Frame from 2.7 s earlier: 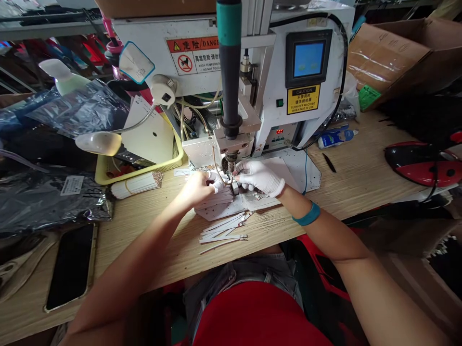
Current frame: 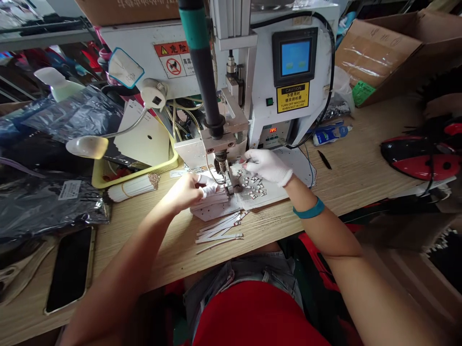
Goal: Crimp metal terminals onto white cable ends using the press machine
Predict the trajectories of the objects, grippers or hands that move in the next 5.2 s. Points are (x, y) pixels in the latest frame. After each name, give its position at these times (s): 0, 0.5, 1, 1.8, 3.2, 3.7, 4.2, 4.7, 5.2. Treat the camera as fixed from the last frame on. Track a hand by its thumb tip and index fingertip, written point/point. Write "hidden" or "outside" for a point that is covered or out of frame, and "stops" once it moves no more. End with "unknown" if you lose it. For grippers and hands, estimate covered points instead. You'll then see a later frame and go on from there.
white strip: hidden hidden (209, 182) (215, 180) (216, 179) (217, 203) hidden hidden hidden
small metal terminal: hidden hidden (235, 172) (225, 176) (226, 176) (226, 201) hidden hidden hidden
left hand: (212, 196)/(215, 198) (208, 194)/(213, 194) (208, 190)/(210, 194) (209, 190)/(209, 191) (208, 190)/(212, 190) (214, 205)/(218, 206) (210, 192)/(213, 193) stops
right hand: (243, 168)/(240, 167) (239, 175)/(238, 176) (235, 170)/(236, 170) (229, 180)/(230, 176) (230, 181)/(231, 175) (244, 170)/(240, 171) (245, 176)/(246, 175) (232, 173)/(234, 171) (230, 180)/(231, 176)

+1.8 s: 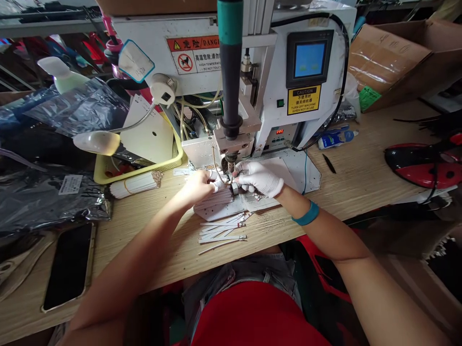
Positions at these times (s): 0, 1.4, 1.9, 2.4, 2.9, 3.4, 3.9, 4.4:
white strip: (221, 180) (222, 179) (221, 203) hidden hidden hidden hidden hidden
small metal terminal: (231, 176) (232, 176) (230, 201) hidden hidden hidden hidden hidden
left hand: (214, 190)/(214, 191) (213, 189)/(217, 190) (219, 205)/(222, 206) (214, 191)/(217, 192) (219, 190)/(217, 193) (216, 190)/(215, 192) (216, 190)/(217, 192) (213, 191)/(213, 192)
right hand: (235, 180)/(236, 176) (235, 182)/(237, 175) (249, 170)/(245, 172) (250, 177)/(251, 175) (238, 173)/(240, 171) (236, 181)/(236, 176) stops

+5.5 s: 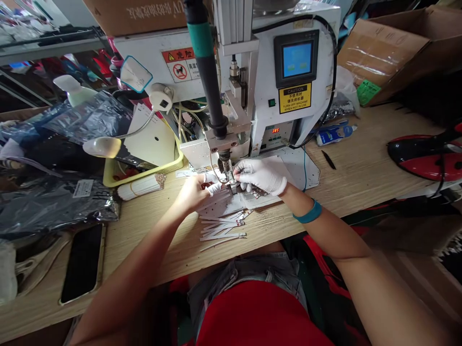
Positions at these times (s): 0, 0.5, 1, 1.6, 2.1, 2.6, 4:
white strip: (219, 183) (223, 211) (216, 245) stops
small metal terminal: (232, 178) (227, 220) (220, 269) stops
left hand: (223, 188)/(219, 191) (224, 209)/(223, 209) (210, 200)/(216, 200) (219, 187)/(215, 193) (218, 188)/(218, 191) (215, 189)/(216, 191) (212, 190)/(217, 191)
right hand: (235, 178)/(236, 176) (250, 177)/(246, 177) (241, 179)/(241, 179) (233, 179)/(232, 175) stops

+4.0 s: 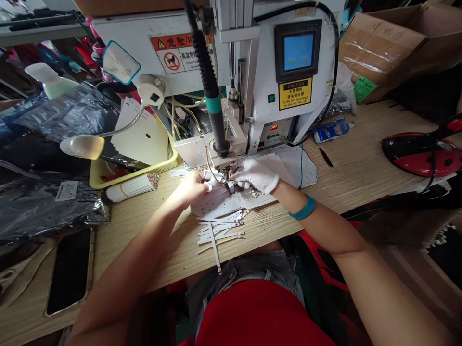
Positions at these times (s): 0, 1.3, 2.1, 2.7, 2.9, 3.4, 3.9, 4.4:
white strip: (217, 178) (224, 225) hidden hidden hidden hidden hidden hidden
white strip: hidden hidden (212, 178) (219, 208) (227, 222) (240, 225) hidden hidden
left hand: (209, 190)/(214, 191) (218, 236)/(224, 230) (206, 189)/(215, 188) (223, 211)/(222, 207) (239, 223)/(236, 227) (183, 236)/(193, 232) (205, 194)/(210, 194) (214, 188)/(210, 194)
right hand: (231, 178)/(231, 173) (253, 176)/(249, 176) (248, 174)/(247, 174) (236, 207)/(232, 200) (236, 217)/(235, 218) (249, 216)/(253, 216) (247, 171)/(247, 171) (233, 178)/(234, 176)

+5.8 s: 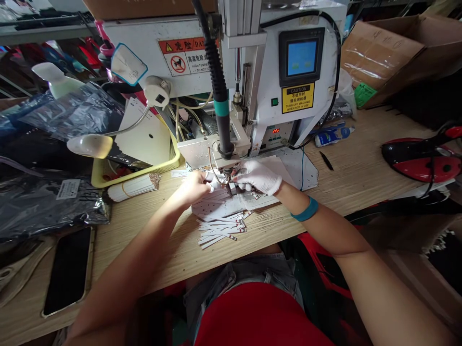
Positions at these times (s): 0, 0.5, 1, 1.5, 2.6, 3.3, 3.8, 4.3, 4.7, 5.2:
white strip: hidden hidden hidden (216, 180) (218, 179) (219, 190) hidden hidden hidden hidden
left hand: (212, 190)/(212, 192) (215, 192)/(213, 195) (213, 202)/(219, 201) (215, 189)/(211, 192) (214, 190)/(214, 191) (216, 196)/(216, 198) (212, 192)/(215, 191) stops
right hand: (232, 181)/(233, 176) (240, 178)/(238, 175) (243, 186)/(241, 186) (233, 176)/(236, 177) (232, 179)/(235, 175) (253, 172)/(250, 172) (242, 180)/(241, 180) (236, 172)/(240, 177) (233, 181)/(234, 176) (233, 180)/(234, 177)

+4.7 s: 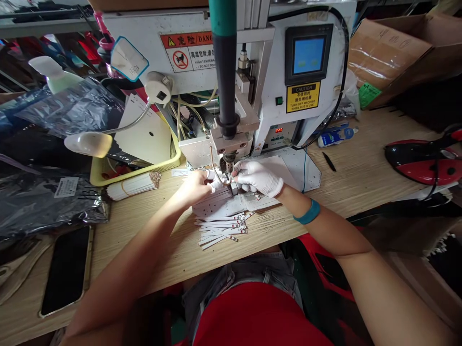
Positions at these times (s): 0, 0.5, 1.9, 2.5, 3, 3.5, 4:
small metal terminal: hidden hidden hidden (246, 175) (233, 176) stops
left hand: (214, 190)/(211, 191) (214, 189)/(215, 191) (215, 204)/(218, 200) (216, 192)/(215, 196) (219, 188)/(209, 194) unknown
right hand: (235, 181)/(236, 176) (234, 180)/(236, 177) (247, 188)/(241, 180) (247, 176)/(246, 178) (235, 179)/(234, 176) stops

